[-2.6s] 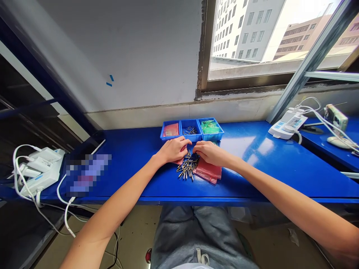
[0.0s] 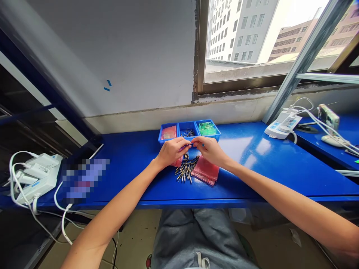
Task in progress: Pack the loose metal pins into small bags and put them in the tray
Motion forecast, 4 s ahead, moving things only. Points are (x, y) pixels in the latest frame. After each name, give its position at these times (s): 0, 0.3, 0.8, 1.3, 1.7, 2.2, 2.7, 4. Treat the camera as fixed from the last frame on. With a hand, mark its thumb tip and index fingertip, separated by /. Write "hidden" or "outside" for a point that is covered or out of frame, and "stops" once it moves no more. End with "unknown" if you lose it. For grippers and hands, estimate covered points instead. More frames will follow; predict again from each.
small metal pin: (191, 143) (191, 145) (191, 147) (192, 145) (190, 146) (192, 144) (195, 134) hidden
left hand: (191, 147)/(191, 146) (191, 148)/(192, 145) (190, 148)/(191, 146) (190, 146)/(192, 145) (190, 147)/(190, 146) (190, 146)/(191, 145) (185, 142)/(189, 137) (186, 154)/(190, 153)
right hand: (196, 143)/(191, 145) (192, 148)/(191, 150) (191, 150)/(192, 155) (193, 147)/(190, 149) (194, 146)/(190, 148) (193, 147)/(189, 148) (200, 134)/(198, 137) (192, 156)/(191, 155)

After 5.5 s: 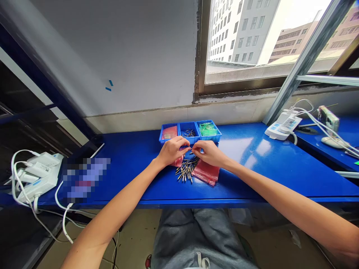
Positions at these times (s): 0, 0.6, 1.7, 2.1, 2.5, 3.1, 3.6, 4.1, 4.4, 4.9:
right hand: (194, 150)/(193, 154) (191, 152)/(192, 153) (193, 147)/(192, 150) (191, 149)/(193, 155) (191, 148)/(192, 154) (194, 145)/(191, 148) (195, 145)/(193, 149) (198, 134)/(197, 131) (192, 150)/(191, 152) (193, 153)/(193, 155)

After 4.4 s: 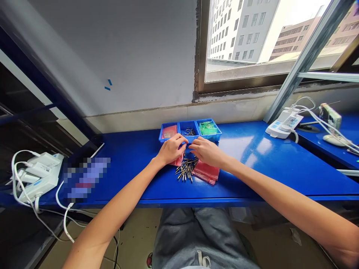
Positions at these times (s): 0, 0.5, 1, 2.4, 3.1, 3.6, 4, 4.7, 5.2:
left hand: (186, 144)/(188, 144) (186, 145)/(189, 145) (188, 149)/(190, 147) (188, 146)/(190, 144) (190, 148)/(190, 147) (190, 148)/(194, 148) (190, 144)/(191, 141) (189, 146)/(190, 145) (190, 147)/(190, 145)

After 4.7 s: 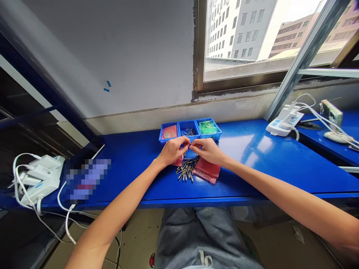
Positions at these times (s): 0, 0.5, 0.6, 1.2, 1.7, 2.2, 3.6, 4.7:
right hand: (191, 147)/(191, 151) (192, 145)/(192, 148) (192, 144)/(191, 149) (192, 150)/(191, 153) (189, 148)/(191, 153) (194, 145)/(193, 149) (194, 143)/(191, 146) (204, 146)/(209, 147)

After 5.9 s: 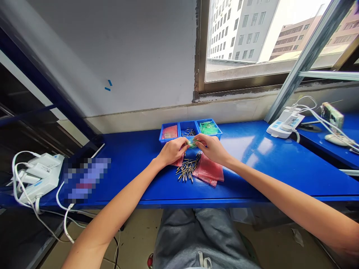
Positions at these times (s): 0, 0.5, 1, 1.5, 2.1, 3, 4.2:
left hand: (190, 146)/(188, 147) (188, 142)/(189, 139) (190, 146)/(190, 133) (191, 151)/(191, 137) (194, 153)/(193, 138) (189, 141)/(190, 138) (188, 142)/(187, 135)

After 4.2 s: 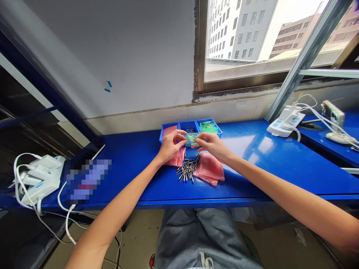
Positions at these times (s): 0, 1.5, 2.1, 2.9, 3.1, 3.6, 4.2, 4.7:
small green plastic bag: (191, 139) (192, 147) (194, 136) (207, 128) stops
left hand: (188, 142)/(187, 135) (189, 147)/(193, 141) (190, 143)/(191, 139) (188, 146)/(191, 143) (188, 146)/(192, 143) (184, 143)/(189, 140) (179, 146)/(186, 146) (187, 152)/(189, 151)
right hand: (193, 139)/(196, 142) (191, 146)/(196, 148) (200, 137)/(201, 134) (215, 130)/(209, 132) (215, 131)/(210, 134) (212, 130)/(208, 129) (199, 152)/(198, 158) (201, 152)/(197, 156)

